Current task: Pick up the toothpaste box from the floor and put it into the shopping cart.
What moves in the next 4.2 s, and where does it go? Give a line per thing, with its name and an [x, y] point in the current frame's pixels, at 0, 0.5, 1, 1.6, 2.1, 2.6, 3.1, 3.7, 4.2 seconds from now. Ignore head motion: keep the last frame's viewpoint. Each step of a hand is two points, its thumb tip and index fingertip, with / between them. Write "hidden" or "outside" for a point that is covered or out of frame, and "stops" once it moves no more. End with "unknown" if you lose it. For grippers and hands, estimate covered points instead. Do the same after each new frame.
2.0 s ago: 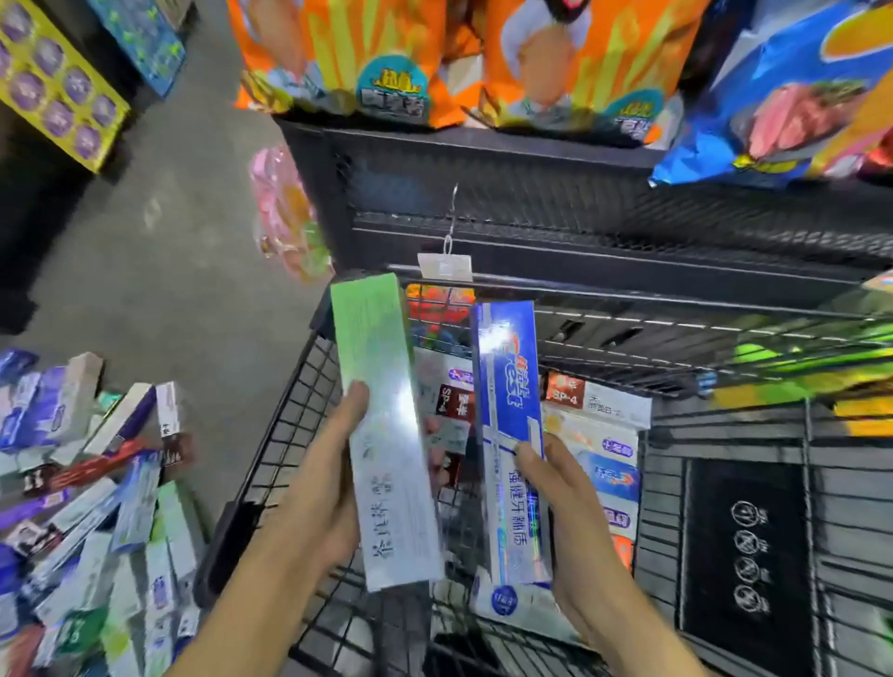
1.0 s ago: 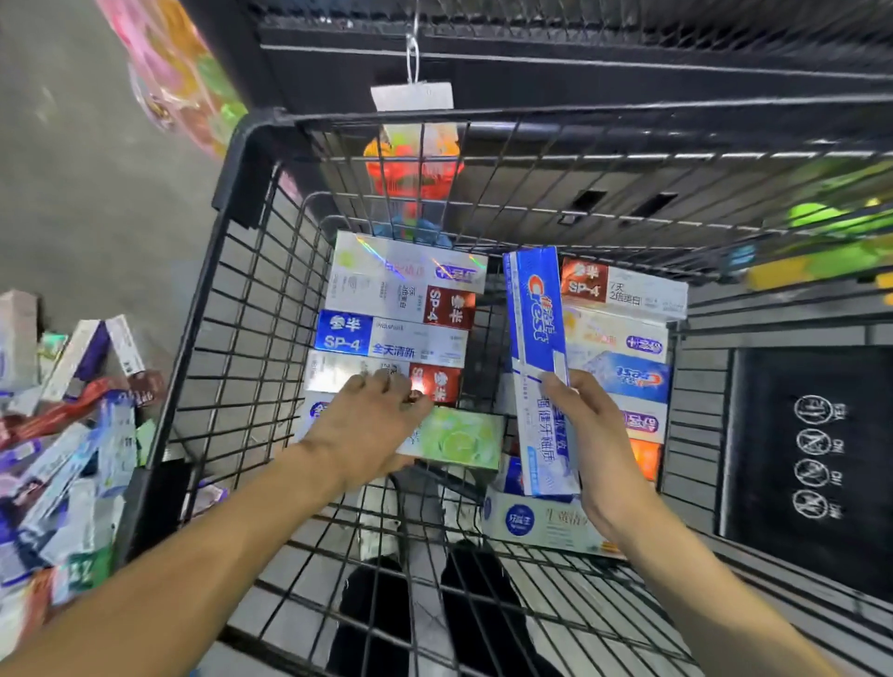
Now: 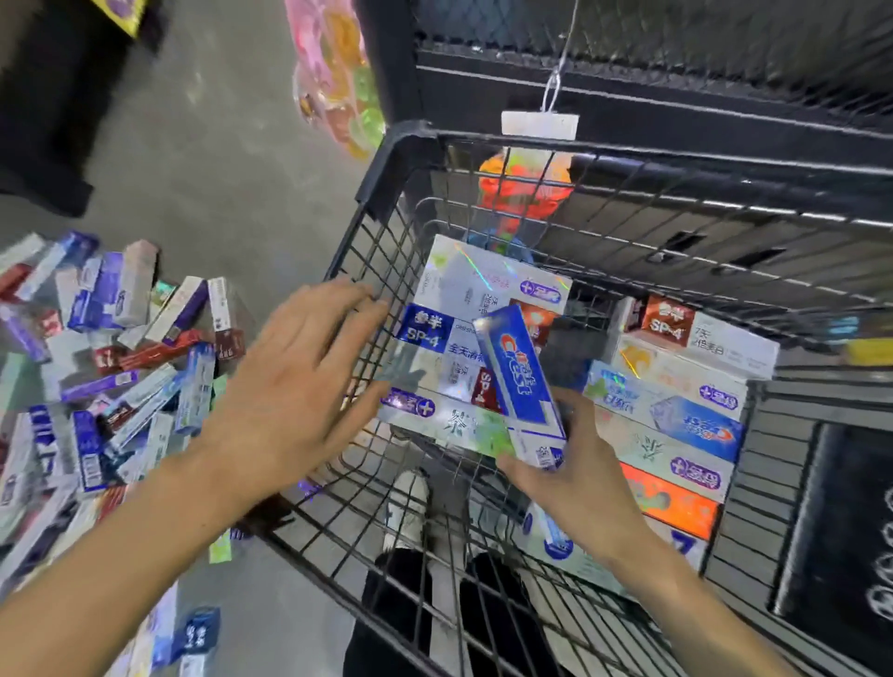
blue Crest toothpaste box: [520, 387] [427, 456] [433, 456] [424, 450] [468, 459] stops
left hand: [382, 374]/[370, 298] [311, 396]/[292, 330] [304, 388]/[290, 330] [302, 384]/[284, 334] [17, 531]/[45, 487] outside outside outside [196, 667]/[180, 673]
right hand: [499, 459]/[537, 393] [442, 491]/[430, 433] [449, 504]/[454, 450] [433, 443]/[447, 428] [133, 458]/[136, 396] outside outside [161, 629]/[138, 615] [186, 614]/[170, 599]

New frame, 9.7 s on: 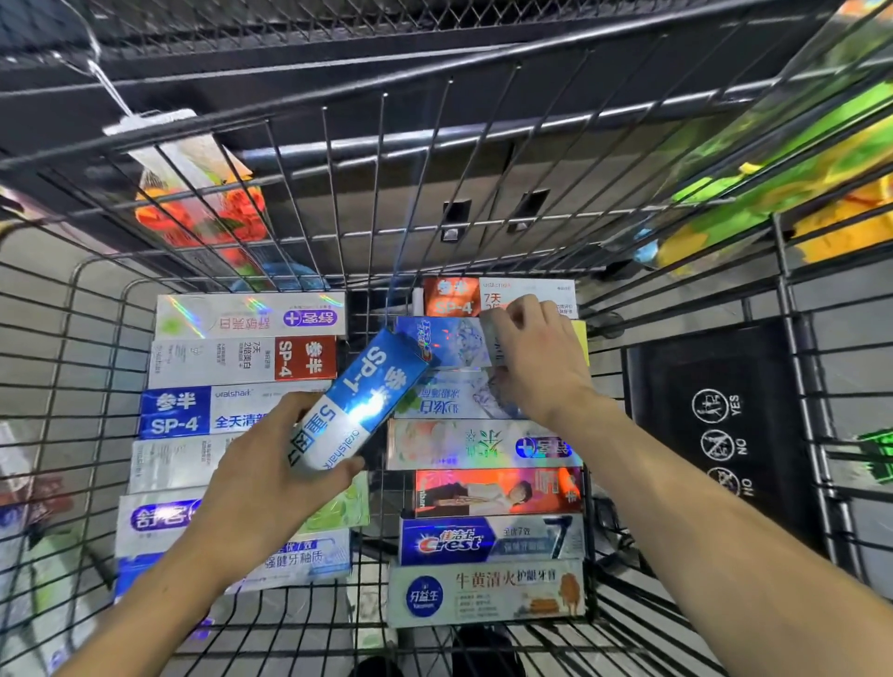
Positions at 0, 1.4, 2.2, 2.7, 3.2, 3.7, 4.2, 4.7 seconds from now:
blue and white SP-1 toothpaste box: [342, 419] [526, 393] [447, 468] stops
left hand: [362, 467]/[340, 409] [515, 410]/[535, 351] outside outside outside outside outside [155, 674]/outside
right hand: [499, 372]/[494, 318] [642, 358]/[640, 311] outside outside outside [137, 649]/[137, 611] [171, 625]/[170, 604] [185, 625]/[181, 610]

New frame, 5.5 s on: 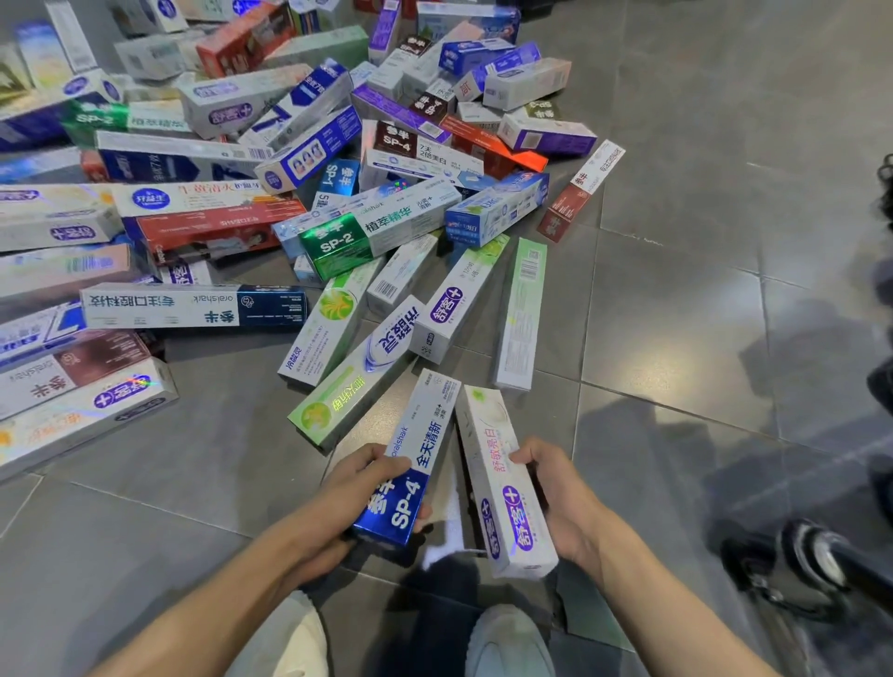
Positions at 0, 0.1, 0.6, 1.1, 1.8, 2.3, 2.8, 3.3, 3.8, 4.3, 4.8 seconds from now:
blue and white SP-4 toothpaste box: [412, 458] [410, 446] [482, 158] hidden hidden hidden hidden hidden hidden hidden hidden
white and purple toothpaste box: [504, 479] [501, 475] [573, 284] hidden hidden hidden hidden hidden hidden hidden hidden
left hand: [413, 466]/[403, 468] [413, 455]/[399, 452] [474, 268]/[431, 249] unknown
right hand: [508, 462]/[489, 470] [503, 463]/[478, 469] [565, 290]/[526, 248] unknown

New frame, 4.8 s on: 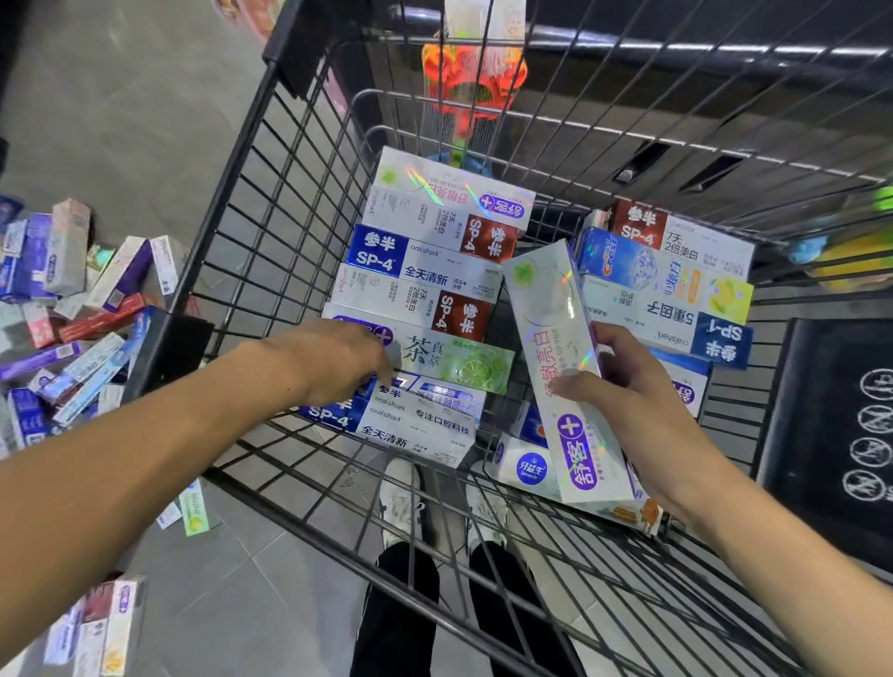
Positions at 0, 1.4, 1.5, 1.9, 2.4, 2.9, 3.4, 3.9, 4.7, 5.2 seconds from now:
white and purple toothpaste box: [568, 373] [393, 371] [385, 370] [406, 382] stops
white and green lime toothpaste box: [165, 498] [165, 498] [165, 498] [165, 498] [165, 498] [165, 498] [165, 498] [165, 498] [180, 486] [191, 498]
green and white tea toothpaste box: hidden hidden hidden [183, 420] [183, 420] [183, 420] [183, 420] [183, 420] [197, 426] [209, 447]
left hand: [372, 382]/[397, 380] [240, 350]/[223, 260] [239, 349]/[222, 257] [130, 381]/[100, 297] outside outside [127, 469]/[99, 455] [161, 480]/[136, 469] [202, 472]/[174, 467] [196, 476]/[192, 477]
right hand: [553, 380]/[563, 339] [407, 371]/[401, 342] [398, 368]/[399, 341] [306, 321]/[311, 271] outside [63, 475]/[60, 432] [167, 429]/[170, 397] [164, 439]/[179, 411] [183, 446]/[199, 426] [197, 468]/[211, 445]

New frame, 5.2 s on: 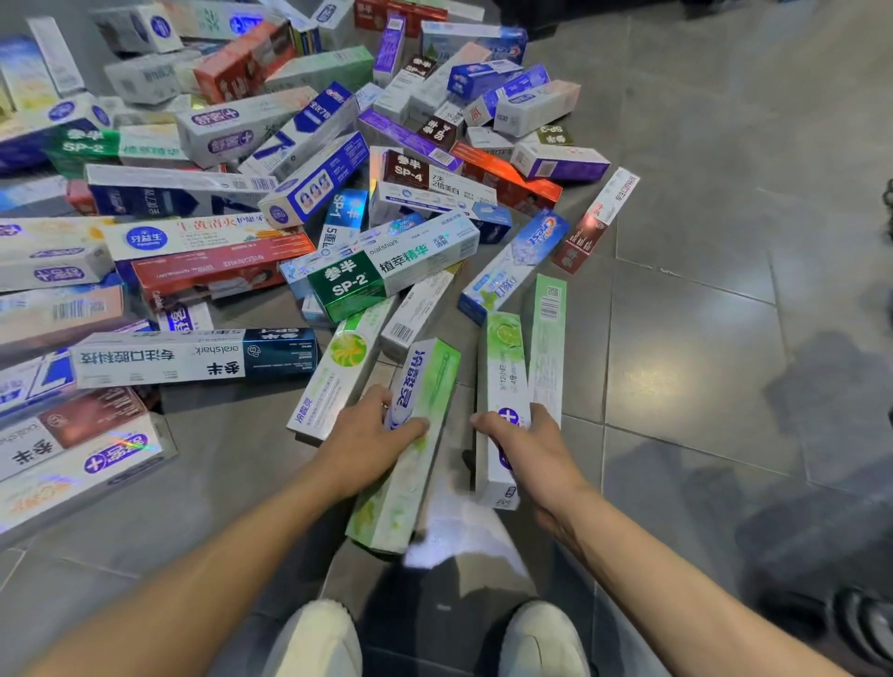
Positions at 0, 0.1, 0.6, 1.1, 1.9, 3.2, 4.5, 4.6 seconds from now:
white and green lime toothpaste box: [405, 444] [412, 441] [398, 323] outside hidden hidden hidden hidden
green and white tea toothpaste box: [502, 408] [500, 409] [486, 297] [646, 28] hidden hidden hidden hidden
left hand: [428, 420]/[406, 410] [429, 409]/[410, 405] [407, 273]/[416, 277] outside unknown
right hand: [474, 418]/[493, 406] [467, 423]/[492, 402] [460, 321]/[466, 317] outside/[612, 78] unknown

